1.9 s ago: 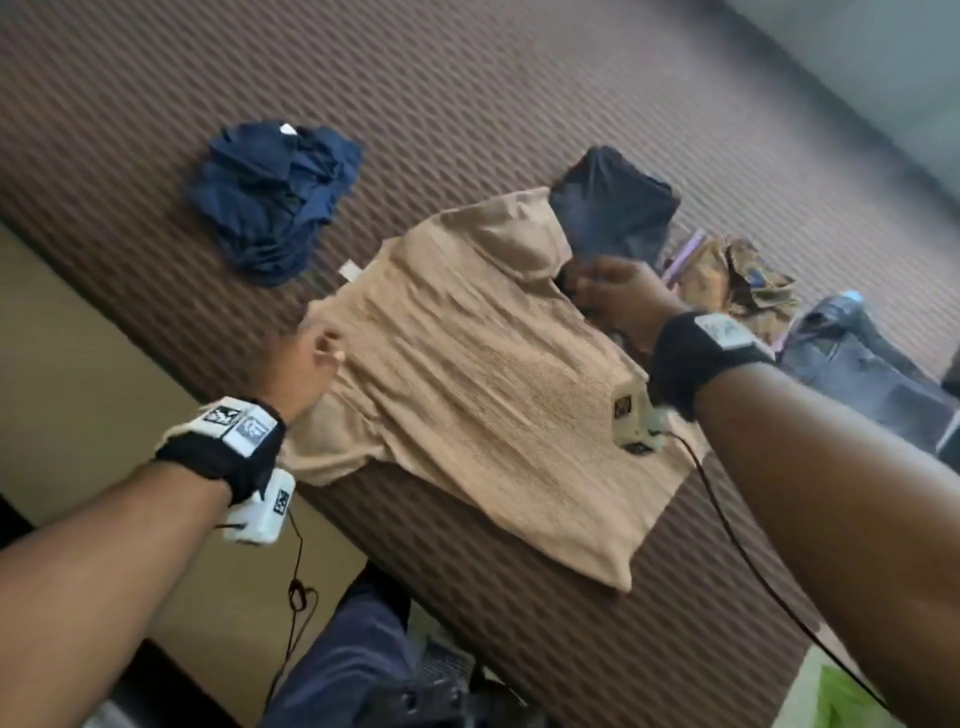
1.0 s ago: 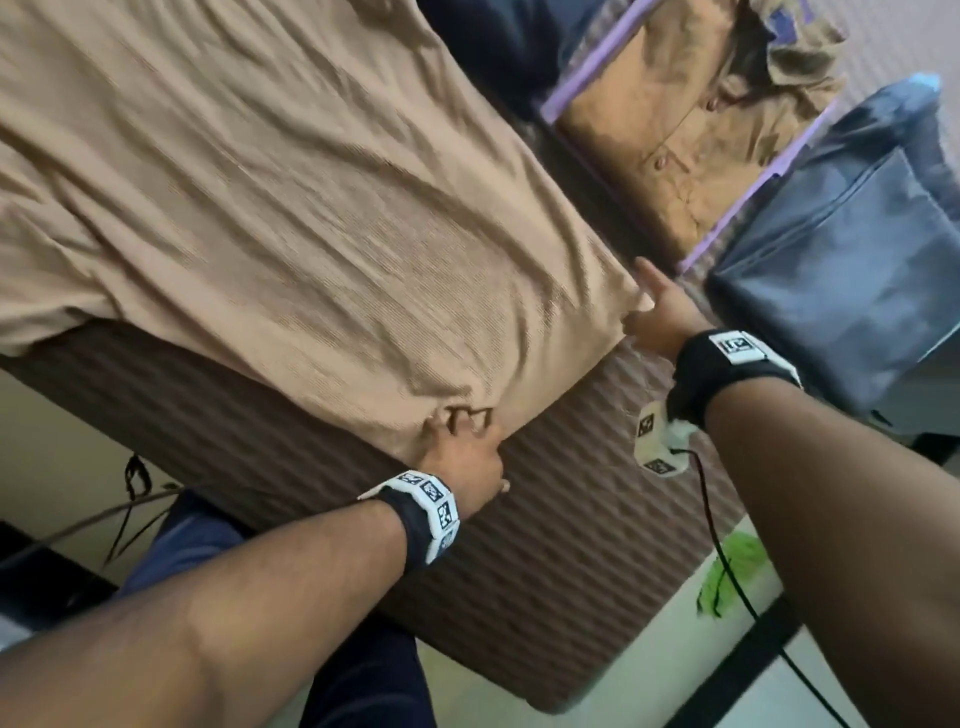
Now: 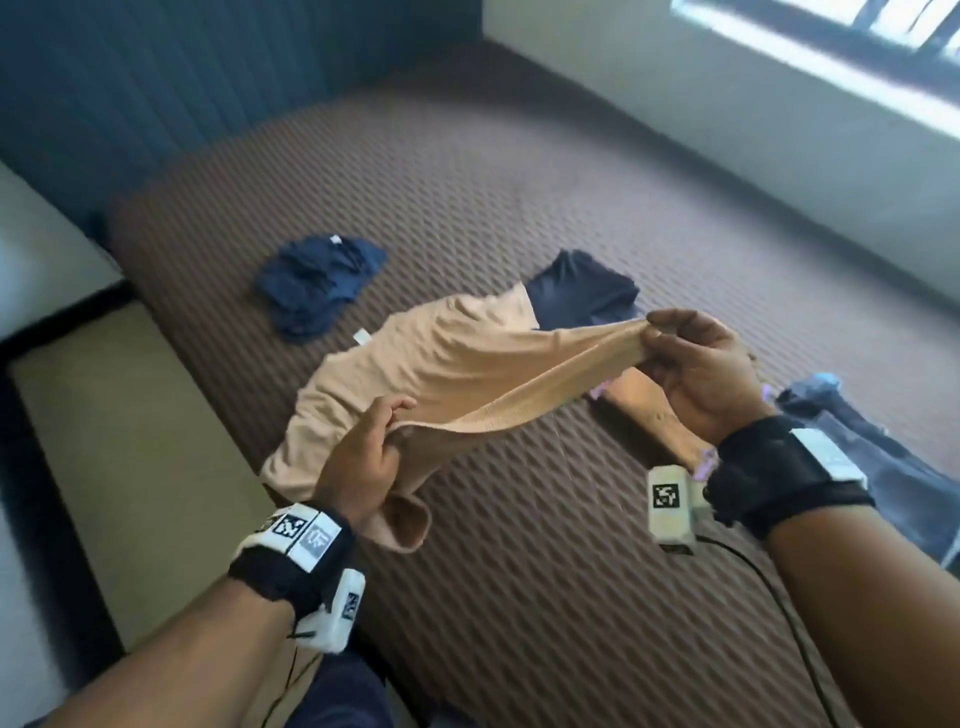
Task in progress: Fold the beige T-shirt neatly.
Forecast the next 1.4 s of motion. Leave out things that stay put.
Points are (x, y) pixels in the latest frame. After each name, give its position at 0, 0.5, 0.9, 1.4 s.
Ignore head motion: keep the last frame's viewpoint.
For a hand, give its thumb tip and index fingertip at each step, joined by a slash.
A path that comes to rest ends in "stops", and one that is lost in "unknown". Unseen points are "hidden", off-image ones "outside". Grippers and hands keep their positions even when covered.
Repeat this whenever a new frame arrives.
beige T-shirt: (435, 383) (232, 371) (127, 339) (92, 285)
left hand: (406, 438)/(413, 407) (87, 372)/(114, 356) (1, 283)/outside outside
right hand: (646, 337)/(652, 324) (477, 103)/(510, 93) (391, 46)/(399, 40) (346, 43)/(368, 56)

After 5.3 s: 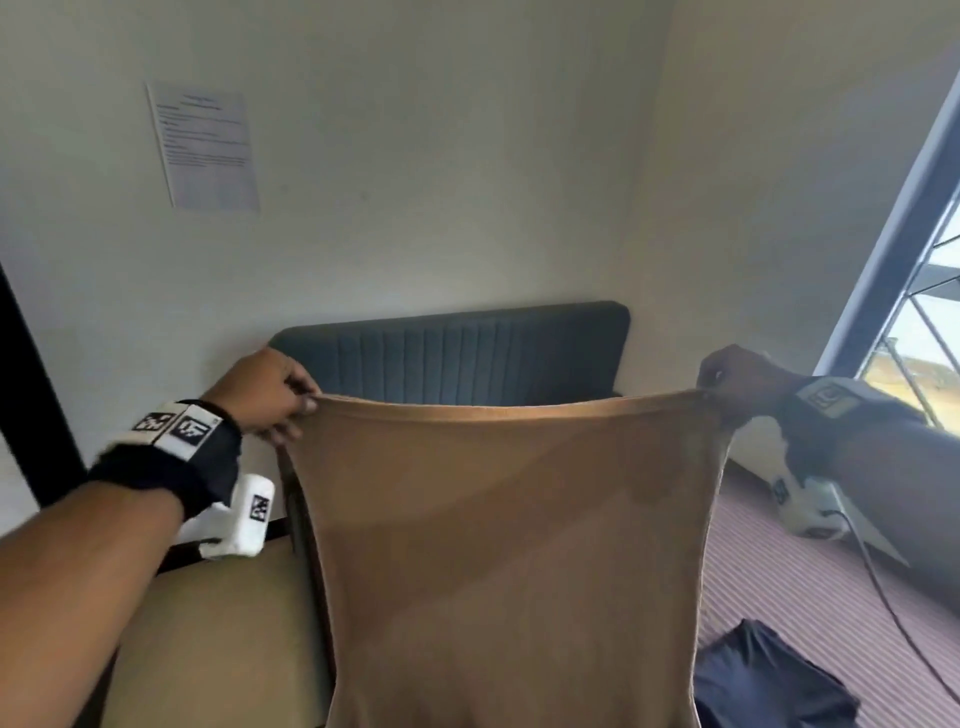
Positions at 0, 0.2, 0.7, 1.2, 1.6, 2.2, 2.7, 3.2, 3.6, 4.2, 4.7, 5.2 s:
beige T-shirt: (510, 578) (493, 550) outside outside outside outside outside outside outside outside outside outside
left hand: (308, 405)/(315, 403) (317, 381)/(321, 379) outside outside unknown
right hand: (708, 398)/(699, 396) (698, 373)/(686, 371) outside outside outside outside outside outside outside outside outside outside

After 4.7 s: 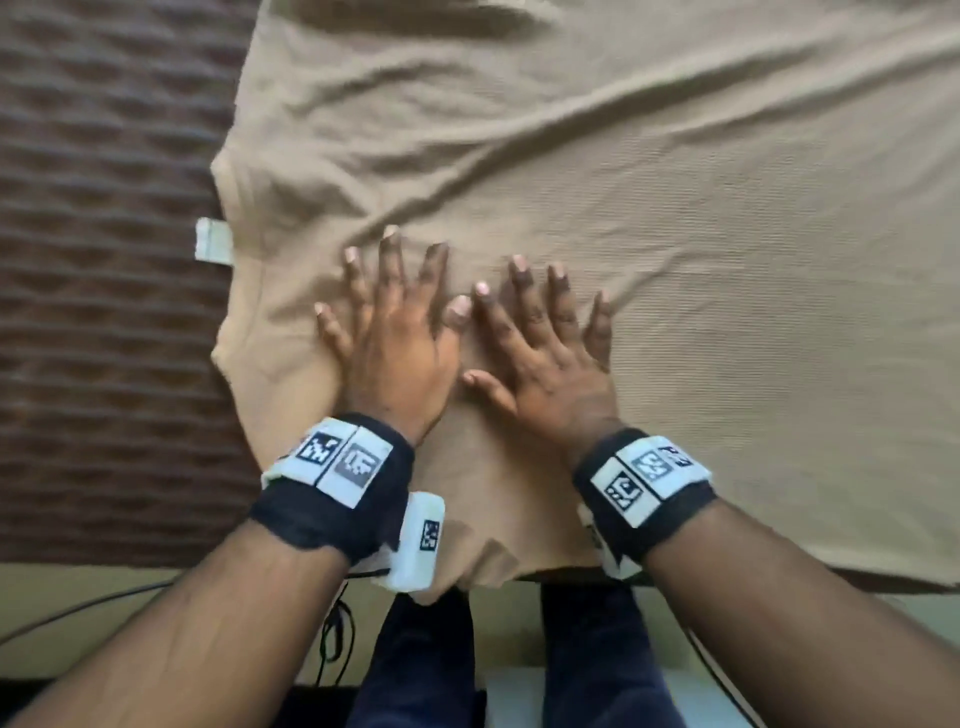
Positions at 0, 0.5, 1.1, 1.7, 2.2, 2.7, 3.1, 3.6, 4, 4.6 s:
beige T-shirt: (600, 270) (651, 263) (681, 340) (609, 328) (567, 339) (589, 260) (622, 276) (683, 249) (715, 251) (719, 234)
left hand: (465, 305)/(438, 239) (668, 399)/(650, 326) (668, 525)/(684, 439) (571, 607)/(644, 548) (422, 536)/(386, 452) (434, 275)/(436, 213) (420, 52)/outside (698, 59)/(662, 2) outside (746, 316)/(729, 237)
right hand: (466, 369)/(487, 285) (825, 391)/(882, 335) (791, 543)/(843, 450) (786, 616)/(735, 539) (585, 555)/(532, 481) (437, 342)/(439, 276) (569, 222)/(581, 144) outside outside (956, 318)/outside

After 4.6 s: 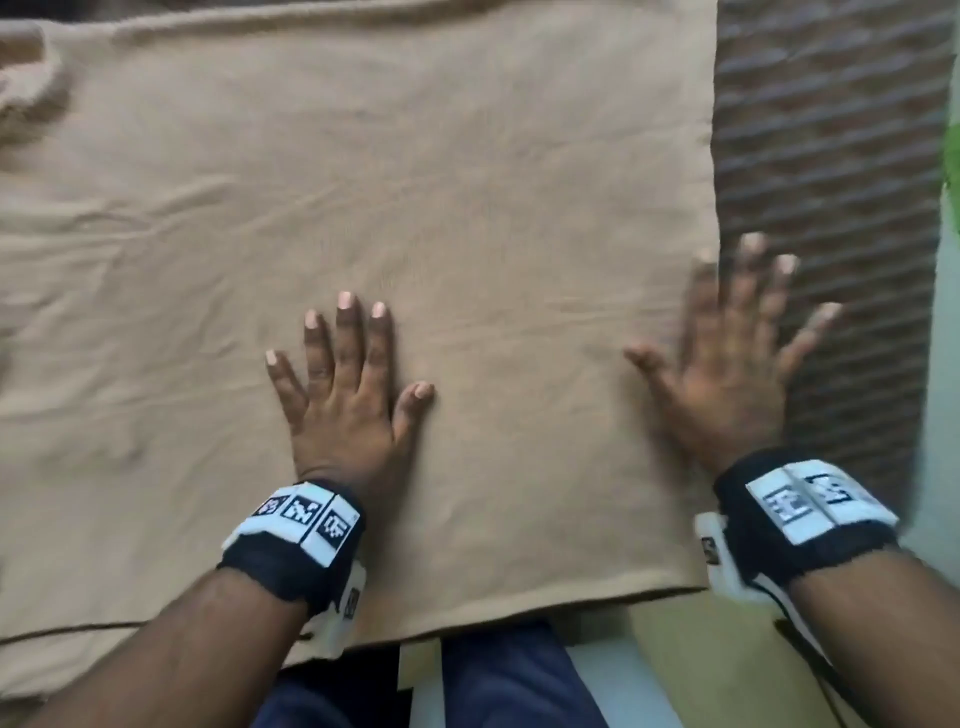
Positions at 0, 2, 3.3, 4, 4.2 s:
beige T-shirt: (345, 315) (347, 314) (4, 410) (81, 334) (159, 324)
left hand: (420, 382)/(373, 307) (107, 406)/(142, 392) outside (2, 514)/(26, 461) (177, 470)/(140, 394)
right hand: (627, 341)/(697, 262) (646, 306)/(635, 298) outside (251, 366)/(242, 346) (260, 387)/(267, 380)

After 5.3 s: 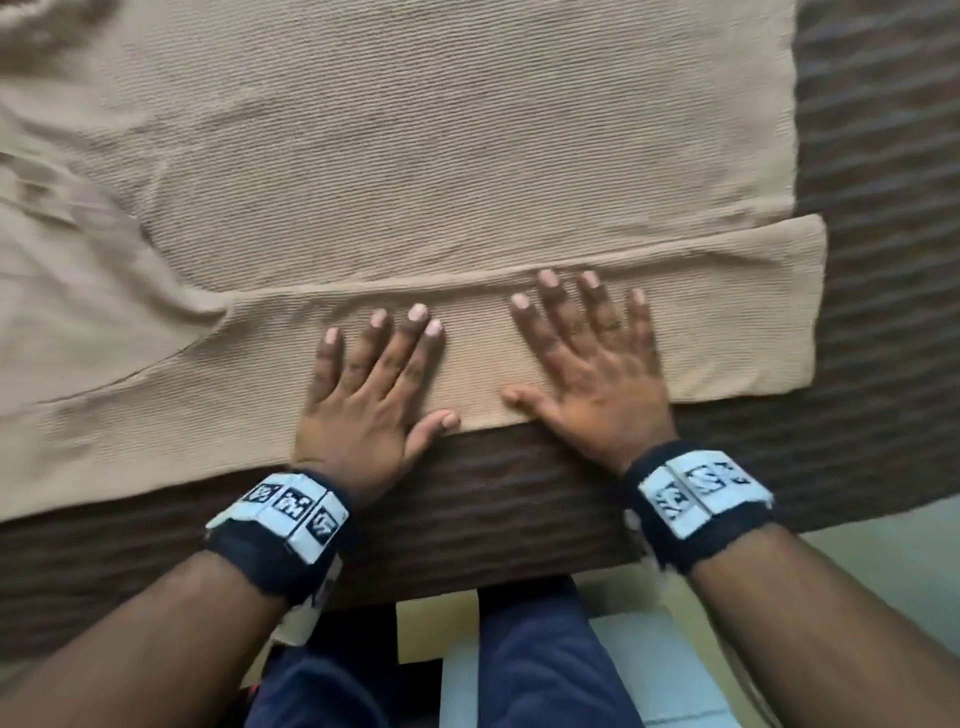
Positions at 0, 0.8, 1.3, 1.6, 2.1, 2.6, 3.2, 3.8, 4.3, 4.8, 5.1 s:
beige T-shirt: (390, 218) (195, 220) (34, 275) (158, 277) (199, 258) (320, 239) (372, 211) (365, 263) (380, 297) (359, 305) (377, 300)
left hand: (446, 410)/(427, 323) outside outside (10, 498)/(41, 488) (29, 392)/outside (228, 409)/(162, 332) (201, 60)/outside (110, 155)/(94, 137) (170, 317)/(184, 295) (410, 224)/(399, 165) (425, 224)/(384, 145)
right hand: (508, 389)/(527, 295) (82, 239)/(84, 144) (120, 373)/(95, 362) (205, 426)/(200, 428) (144, 443)/(138, 351) (443, 365)/(490, 258) (697, 6)/outside (796, 74)/(804, 50) (794, 210)/(796, 195) (438, 226)/(429, 160) (555, 200)/(605, 104)

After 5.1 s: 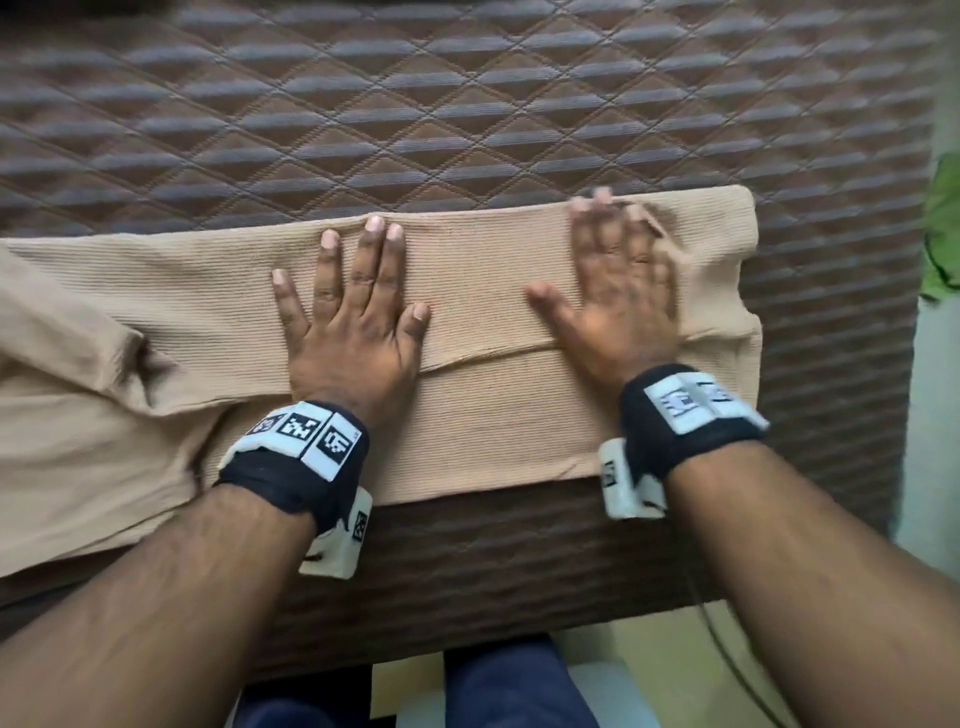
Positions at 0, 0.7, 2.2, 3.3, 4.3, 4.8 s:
beige T-shirt: (367, 368) (362, 364) (106, 407) (200, 379) (259, 370) (348, 369)
left hand: (418, 302)/(385, 229) (237, 327)/(157, 248) outside outside (32, 368)/outside (378, 366)/(358, 282)
right hand: (537, 288)/(583, 208) (572, 295)/(638, 223) (90, 465)/(125, 423) (143, 351)/(146, 301) (142, 375)/(163, 292) (397, 380)/(453, 289)

